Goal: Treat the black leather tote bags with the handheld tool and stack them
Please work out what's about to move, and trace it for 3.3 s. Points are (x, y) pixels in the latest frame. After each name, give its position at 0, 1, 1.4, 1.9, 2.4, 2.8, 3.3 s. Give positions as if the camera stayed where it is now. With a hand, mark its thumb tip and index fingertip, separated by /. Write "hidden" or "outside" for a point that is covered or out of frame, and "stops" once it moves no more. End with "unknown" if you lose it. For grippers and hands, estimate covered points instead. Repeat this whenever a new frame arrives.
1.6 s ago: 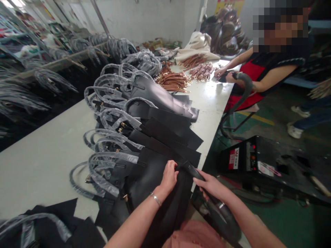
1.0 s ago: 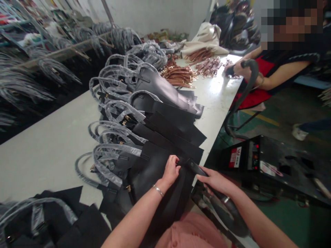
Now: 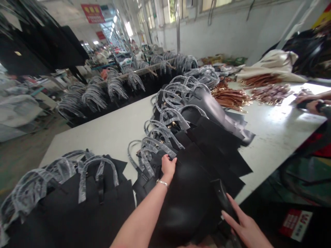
black handheld tool with hose: (227, 205) (247, 210) (188, 199) (184, 195) (173, 197) (167, 196) (161, 200)
black leather tote bag with wrapped handles: (186, 193) (172, 214) (168, 213) stops
left hand: (175, 159)/(170, 156) (143, 170)/(142, 176) (169, 207)/(170, 197) (169, 207)/(170, 195) (170, 213)/(174, 206) (172, 214)/(173, 207) (173, 220)/(174, 217)
right hand: (225, 209)/(227, 195) (238, 217)/(243, 198) (185, 201)/(187, 190) (176, 194)/(180, 185) (168, 198)/(171, 188) (161, 197)/(166, 188) (155, 203)/(159, 191)

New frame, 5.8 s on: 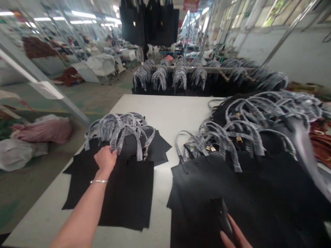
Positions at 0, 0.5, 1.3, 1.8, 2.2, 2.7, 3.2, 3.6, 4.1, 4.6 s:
black handheld tool with hose: hidden hidden (226, 224) (264, 246) outside outside outside outside outside outside
black leather tote bag with wrapped handles: (126, 193) (128, 203) (131, 187) stops
left hand: (116, 150)/(111, 150) (129, 155)/(128, 156) (155, 153)/(155, 148) (209, 178)/(205, 165) (206, 192)/(208, 184) (252, 236)/(248, 230) (253, 234)/(249, 230) (256, 232)/(253, 232) (233, 215)/(238, 204) (235, 218)/(237, 203)

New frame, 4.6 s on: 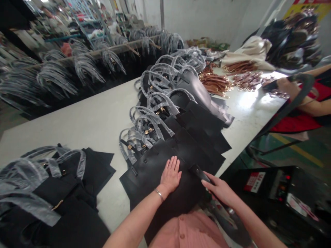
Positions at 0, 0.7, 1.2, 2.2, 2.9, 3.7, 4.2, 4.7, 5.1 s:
black handheld tool with hose: (204, 179) (185, 157) (180, 153) (177, 162) (164, 167) (159, 178) (156, 179) (153, 175) (150, 180)
black leather tote bag with wrapped handles: (163, 185) (160, 192) (161, 193) (161, 193) (153, 197) (143, 204) stops
left hand: (181, 172)/(180, 161) (188, 195)/(186, 179) (186, 195)/(185, 179) (165, 178)/(166, 169) (160, 171)/(153, 154) (157, 200)/(155, 188) (159, 198)/(155, 187) (159, 198)/(156, 187) (163, 194)/(160, 184)
right hand: (203, 179)/(202, 172) (179, 156)/(181, 151) (176, 153)/(178, 147) (173, 163)/(175, 156) (159, 167)/(162, 162) (154, 180)/(156, 174) (151, 182)/(154, 174) (147, 180)/(151, 171) (143, 184)/(148, 174)

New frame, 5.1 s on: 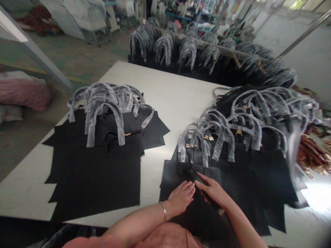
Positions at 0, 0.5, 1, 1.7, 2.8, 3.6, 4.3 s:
black handheld tool with hose: (200, 182) (191, 179) (188, 176) (206, 186) (202, 191) (193, 185) (193, 181)
left hand: (194, 200)/(196, 189) (197, 200)/(200, 194) (198, 199)/(200, 193) (178, 168)/(178, 170) (181, 159)/(182, 160) (176, 166)/(179, 164) (179, 167)/(180, 164)
right hand: (196, 180)/(195, 173) (188, 179)/(187, 173) (187, 176)/(185, 172) (204, 188)/(207, 181) (200, 192)/(202, 183) (193, 186)/(191, 179) (193, 181)/(191, 175)

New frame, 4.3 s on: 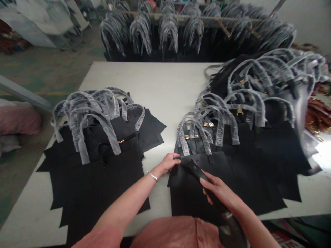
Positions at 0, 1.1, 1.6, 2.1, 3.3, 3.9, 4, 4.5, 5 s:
black handheld tool with hose: (199, 174) (202, 163) (193, 177) (190, 167) (233, 191) (237, 193) (225, 191) (214, 183) (234, 173)
black leather tote bag with wrapped handles: (202, 188) (201, 188) (200, 188) (202, 189) (174, 192) (187, 190) (185, 187) stops
left hand: (182, 163)/(182, 159) (179, 165)/(182, 156) (173, 169)/(171, 163) (172, 168)/(172, 170) (176, 142)/(170, 144) (196, 187)/(198, 184) (193, 189)/(197, 182) (193, 189)/(197, 181) (187, 178)/(192, 172)
right hand: (198, 176)/(196, 168) (199, 163)/(200, 155) (194, 184)/(192, 171) (188, 172)/(188, 161) (239, 203)/(235, 186) (240, 201)/(237, 187) (226, 197)/(223, 184) (213, 185)/(210, 175) (232, 172)/(230, 166)

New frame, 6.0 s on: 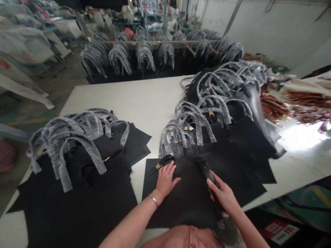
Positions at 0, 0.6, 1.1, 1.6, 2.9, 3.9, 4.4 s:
black handheld tool with hose: (208, 176) (191, 181) (184, 175) (179, 171) (175, 175) (183, 184) (185, 186)
black leather tote bag with wrapped handles: (176, 193) (176, 193) (181, 190) (180, 191) (182, 193) stops
left hand: (179, 177)/(176, 166) (165, 161)/(164, 156) (167, 163)/(164, 161) (163, 166)/(163, 164) (162, 168)/(164, 164) (173, 178)/(174, 178) (173, 180)/(174, 180)
right hand: (208, 179)/(209, 171) (190, 184)/(188, 175) (181, 173)/(180, 169) (180, 173)/(180, 168) (175, 180)/(175, 172) (185, 187)/(184, 178) (186, 187)/(185, 179)

